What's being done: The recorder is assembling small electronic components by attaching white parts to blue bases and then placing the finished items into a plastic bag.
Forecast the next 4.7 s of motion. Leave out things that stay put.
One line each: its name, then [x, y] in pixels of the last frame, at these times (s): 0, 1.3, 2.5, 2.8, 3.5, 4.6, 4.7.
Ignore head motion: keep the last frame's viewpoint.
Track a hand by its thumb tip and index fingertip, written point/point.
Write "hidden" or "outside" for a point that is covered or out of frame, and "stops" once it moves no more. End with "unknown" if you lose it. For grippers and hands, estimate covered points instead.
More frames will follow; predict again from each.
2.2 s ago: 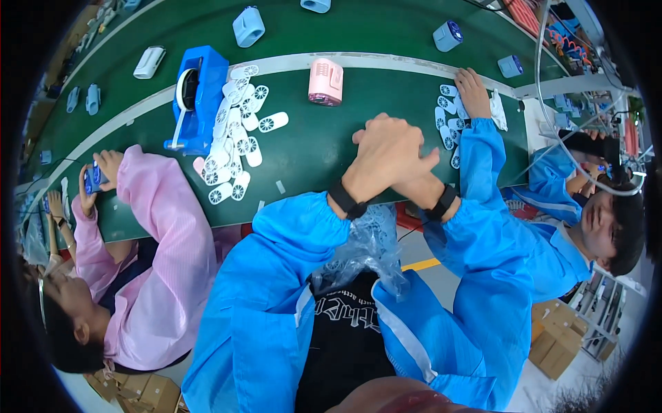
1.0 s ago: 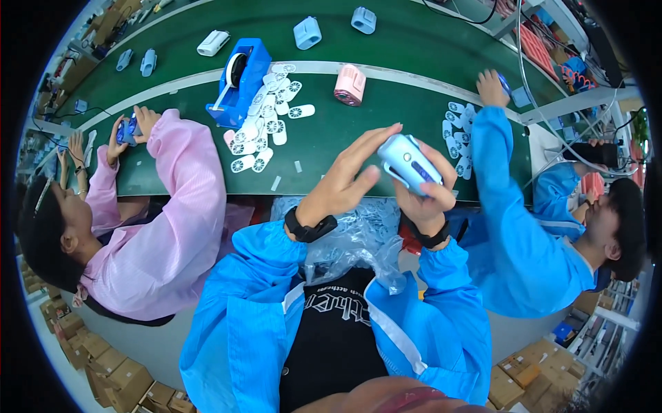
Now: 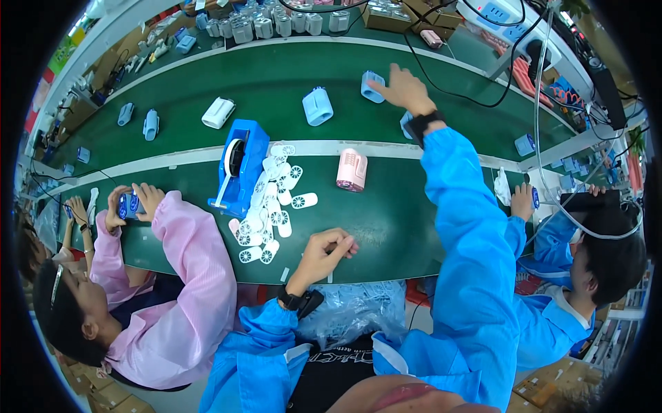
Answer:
light blue mini fan body: [372, 87] [360, 240] [366, 280] [367, 276] [370, 286] hidden hidden
light blue oval grille cover: hidden [456, 185] [378, 259] [374, 244] hidden hidden hidden
left hand: [349, 241]/[353, 245] [362, 234]/[360, 218] [382, 293]/[371, 239] [382, 275]/[370, 236] [354, 275]/[348, 243] [429, 236]/[424, 234] [428, 233]/[424, 232]
right hand: [370, 87]/[394, 68] [451, 189]/[459, 185] [394, 275]/[383, 261] [376, 292]/[380, 253] [358, 292]/[379, 248] [389, 254]/[392, 238] [388, 254]/[391, 238]

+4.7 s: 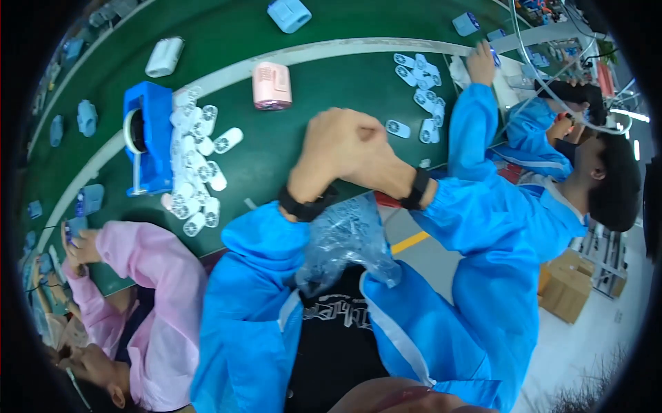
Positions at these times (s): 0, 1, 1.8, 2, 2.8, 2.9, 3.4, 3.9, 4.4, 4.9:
light blue mini fan body: hidden [362, 10] [380, 23] hidden hidden hidden hidden hidden hidden hidden
light blue mini fan body: [289, 13] [289, 13] [338, 193] [319, 190] [324, 259] [321, 257] [320, 244] [333, 241] [325, 211] hidden
light blue oval grille cover: [398, 128] [398, 128] [398, 128] [398, 128] [332, 213] [332, 211] [333, 207] hidden hidden hidden
left hand: [376, 132]/[371, 133] [309, 155]/[309, 154] [337, 179]/[323, 139] [328, 175]/[319, 148] [345, 238]/[313, 179] [344, 238]/[312, 180] [342, 230]/[320, 184] [302, 251]/[280, 175] [323, 218]/[284, 174] [343, 142]/[334, 122]
right hand: [338, 168]/[335, 148] [352, 3]/outside [353, 172]/[323, 141] [382, 139]/[376, 112] [352, 220]/[337, 210] [351, 219]/[335, 211] [351, 217]/[332, 200] [332, 232]/[331, 184] [315, 225]/[325, 155] [330, 140]/[326, 106]

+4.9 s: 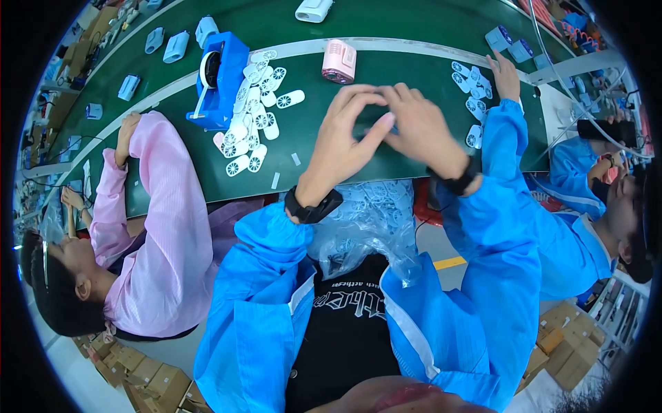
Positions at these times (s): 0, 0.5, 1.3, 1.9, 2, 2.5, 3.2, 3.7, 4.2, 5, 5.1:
light blue mini fan body: hidden hidden [404, 21] [422, 14] [422, 14] [422, 14] [422, 14] [422, 14] [422, 14] hidden hidden
light blue mini fan body: [207, 31] [207, 31] [207, 31] [207, 31] [207, 31] outside [343, 133] [347, 133] [351, 136] [359, 174] [366, 175]
light blue oval grille cover: hidden hidden hidden hidden hidden hidden hidden [423, 106] [418, 105] [374, 155] [381, 155]
left hand: [389, 120]/[384, 102] [421, 111]/[417, 112] [352, 139]/[353, 137] [345, 141]/[347, 140] [346, 140]/[348, 138] [345, 137]/[342, 119] [350, 140]/[348, 121] [354, 144]/[352, 123] [355, 144]/[351, 120] [384, 195]/[360, 132] [387, 200]/[369, 136]
right hand: [379, 128]/[381, 96] [382, 142]/[382, 110] [397, 32]/[403, 5] [261, 13]/[288, 1] [223, 29]/[257, 24] [286, 12]/outside [423, 152]/[449, 137] [430, 134]/[444, 119] [413, 107]/[421, 95] [380, 153]/[379, 138] [385, 156]/[385, 141]

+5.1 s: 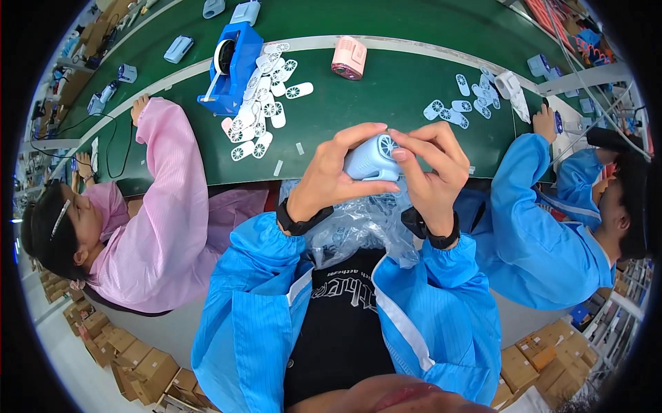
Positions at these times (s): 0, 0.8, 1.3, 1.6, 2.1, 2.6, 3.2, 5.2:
light blue mini fan body: [371, 159] [375, 156] [373, 149] [391, 127] hidden hidden [399, 53] [462, 24]
left hand: [391, 195]/[378, 128] [360, 159]/[348, 116] [349, 157]/[333, 119] [356, 129]/[337, 97] [440, 137]/[427, 130] [432, 139]/[421, 135] [353, 132]/[354, 127] unknown
right hand: [392, 149]/[393, 134] [364, 186]/[386, 131] [356, 190]/[387, 127] [384, 152]/[395, 106] [383, 149]/[381, 126] [377, 152]/[376, 135] [391, 63]/[398, 38] [389, 119]/[390, 119]

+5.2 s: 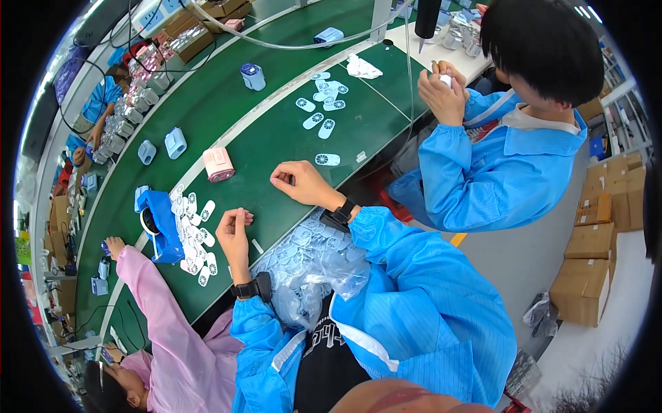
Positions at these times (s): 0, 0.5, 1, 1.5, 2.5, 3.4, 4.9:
light blue mini fan body: [175, 142] [175, 142] [175, 142] [192, 126] [260, 224] [253, 230] [252, 231]
light blue oval grille cover: [327, 159] [327, 159] hidden hidden [331, 158] [267, 207] hidden
right hand: [274, 181]/[276, 181] [273, 183]/[275, 182] [201, 134]/[211, 127] [188, 138]/[195, 116] [330, 161]/[329, 150] [278, 210]/[257, 204] [278, 244]/[254, 206]

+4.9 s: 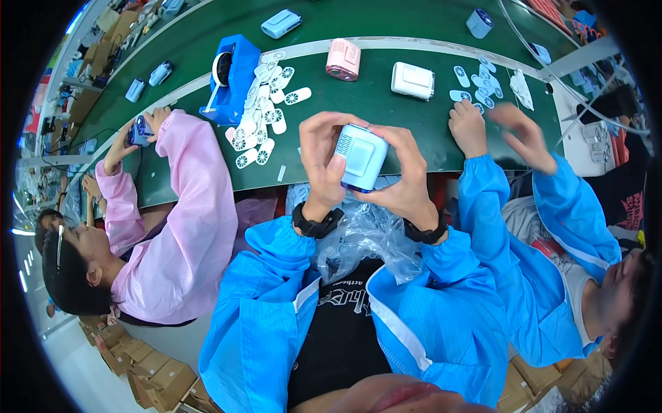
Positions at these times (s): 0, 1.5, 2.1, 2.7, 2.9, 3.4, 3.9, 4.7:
light blue mini fan body: [360, 158] hidden [389, 127] [414, 18] [417, 16] [429, 8] stops
light blue mini fan body: outside outside outside outside outside [368, 57] [330, 135] [365, 175]
light blue oval grille cover: [462, 116] [462, 116] [462, 116] [462, 116] [462, 116] [462, 116] [462, 116] [393, 170]
left hand: [344, 146]/[328, 107] [429, 125]/[411, 128] [365, 111]/[365, 99] [343, 124]/[356, 140] [342, 128]/[352, 143] [344, 100]/[323, 80] [330, 130]/[336, 120] [388, 204]/[380, 144]
right hand: [359, 181]/[372, 131] [379, 163]/[373, 136] [377, 133]/[374, 92] [401, 18]/outside outside [368, 65]/[376, 34] [459, 118]/[465, 117] [393, 162]/[405, 155]

